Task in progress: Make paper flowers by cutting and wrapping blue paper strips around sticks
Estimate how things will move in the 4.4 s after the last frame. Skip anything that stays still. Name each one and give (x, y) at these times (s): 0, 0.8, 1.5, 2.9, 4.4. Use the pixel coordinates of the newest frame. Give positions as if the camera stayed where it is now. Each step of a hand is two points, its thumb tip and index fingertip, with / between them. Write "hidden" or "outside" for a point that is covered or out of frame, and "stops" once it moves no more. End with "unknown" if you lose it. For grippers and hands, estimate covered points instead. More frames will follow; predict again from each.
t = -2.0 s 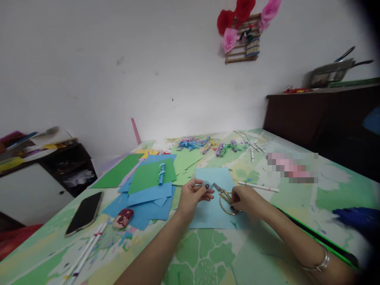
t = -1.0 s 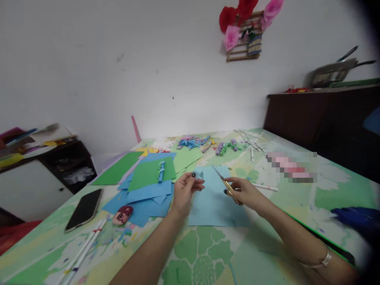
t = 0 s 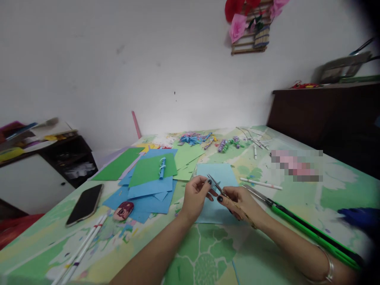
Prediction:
left hand: (213, 181)/(211, 185) (211, 181)/(210, 185) (211, 181)/(211, 184) (209, 182)/(209, 185) (221, 193)/(220, 185)
right hand: (217, 199)/(229, 205) (215, 198)/(228, 205) (215, 198)/(229, 206) (215, 198)/(228, 206) (226, 188)/(224, 188)

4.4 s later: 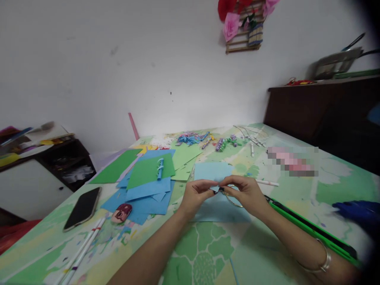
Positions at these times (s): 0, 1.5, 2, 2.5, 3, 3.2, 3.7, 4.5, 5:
gold-handled scissors: (231, 196) (231, 196) (231, 196) (231, 196) (231, 196) (231, 196) (231, 196) (231, 196) (231, 183)
light blue paper strip: (215, 188) (207, 173) (207, 172) (208, 173) (209, 174) (210, 172) (212, 175) (208, 170) (203, 169)
left hand: (218, 192)/(217, 184) (217, 189)/(213, 186) (218, 190)/(214, 184) (218, 191)/(213, 185) (219, 191)/(214, 185) (221, 192)/(215, 188) (216, 193)/(212, 187) (212, 183)/(210, 185) (210, 184)/(204, 181)
right hand: (223, 187)/(220, 187) (219, 188)/(223, 186) (219, 188)/(222, 187) (218, 190)/(222, 187) (218, 191)/(221, 187) (219, 190)/(221, 185) (221, 191)/(221, 178) (235, 198)/(231, 191) (228, 189)/(222, 182)

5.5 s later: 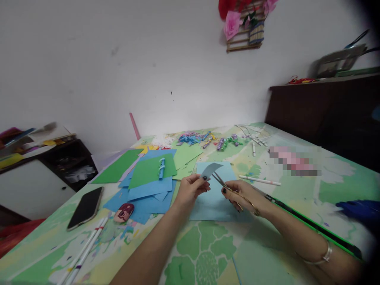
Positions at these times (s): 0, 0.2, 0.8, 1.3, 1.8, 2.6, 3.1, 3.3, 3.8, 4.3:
light blue paper strip: (210, 169) (209, 171) (218, 173) (218, 173) (219, 172) (218, 173) hidden hidden hidden hidden
small light blue paper piece: hidden hidden hidden hidden hidden hidden (208, 180) (200, 187) (199, 201) (203, 201)
left hand: (206, 178)/(208, 179) (204, 176)/(207, 179) (214, 183)/(215, 187) (214, 183)/(215, 187) (214, 184)/(215, 187) (214, 184)/(214, 188) (208, 180)/(210, 183) (202, 185)/(203, 186) (198, 200)/(199, 199) (201, 201)/(203, 198)
right hand: (222, 190)/(228, 198) (221, 193)/(232, 200) (218, 197)/(232, 201) (217, 196)/(231, 202) (217, 196)/(232, 202) (216, 198)/(232, 202) (219, 192)/(232, 197) (229, 193)/(233, 192) (233, 194)/(232, 192) (238, 191)/(232, 187)

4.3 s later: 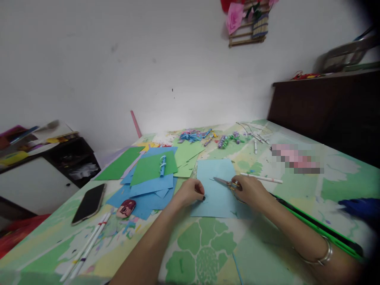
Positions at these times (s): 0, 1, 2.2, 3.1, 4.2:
small light blue paper piece: (204, 198) (219, 186) stops
left hand: (202, 198)/(204, 195) (220, 189)/(216, 187) (219, 187)/(216, 183) (221, 190)/(219, 186) (221, 186)/(216, 179)
right hand: (239, 188)/(233, 185) (221, 187)/(216, 184) (220, 185)/(219, 184) (221, 184)/(219, 186) (221, 187)/(220, 196)

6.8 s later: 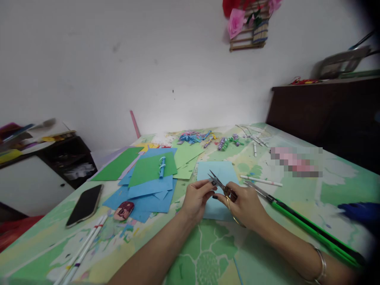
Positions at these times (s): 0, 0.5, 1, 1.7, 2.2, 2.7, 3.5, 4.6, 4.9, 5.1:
gold-handled scissors: (227, 193) (227, 194) (228, 193) (229, 196) (229, 195) (233, 199) (232, 193) (227, 196) stops
small light blue paper piece: (214, 181) (212, 183) (212, 184) (209, 187) (209, 187) (221, 192) (222, 191) (216, 184) stops
left hand: (216, 185)/(215, 183) (215, 185)/(213, 183) (213, 188)/(213, 184) (210, 190)/(211, 187) (210, 189)/(211, 188) (220, 192)/(223, 189) (225, 192)/(223, 197) (218, 184)/(218, 187) stops
right hand: (217, 196)/(226, 198) (216, 197)/(227, 199) (217, 201)/(228, 199) (219, 204)/(229, 202) (220, 200)/(231, 201) (223, 192)/(226, 199) (226, 193)/(227, 197) (220, 199)/(226, 200) (221, 197)/(226, 199) (223, 196)/(226, 199)

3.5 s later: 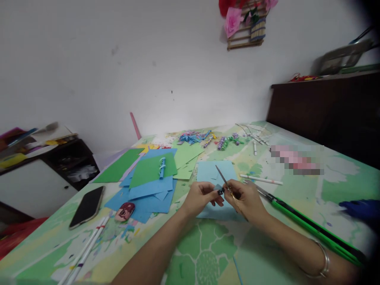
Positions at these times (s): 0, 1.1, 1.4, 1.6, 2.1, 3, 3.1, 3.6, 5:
small light blue paper piece: (221, 191) (215, 183) (216, 185) (215, 184) (214, 186) (212, 186) (211, 186) (218, 198) (213, 181)
left hand: (223, 191)/(222, 197) (216, 184)/(216, 187) (218, 185)/(218, 189) (218, 186)/(217, 189) (216, 186)/(215, 190) (214, 190)/(214, 192) (214, 190)/(214, 192) (219, 203)/(217, 205) (213, 181)/(212, 182)
right hand: (225, 192)/(226, 196) (219, 198)/(225, 200) (220, 196)/(225, 198) (222, 195)/(225, 198) (224, 195)/(226, 200) (226, 196)/(230, 202) (226, 195)/(231, 201) (219, 196)/(220, 197) (217, 195)/(226, 202)

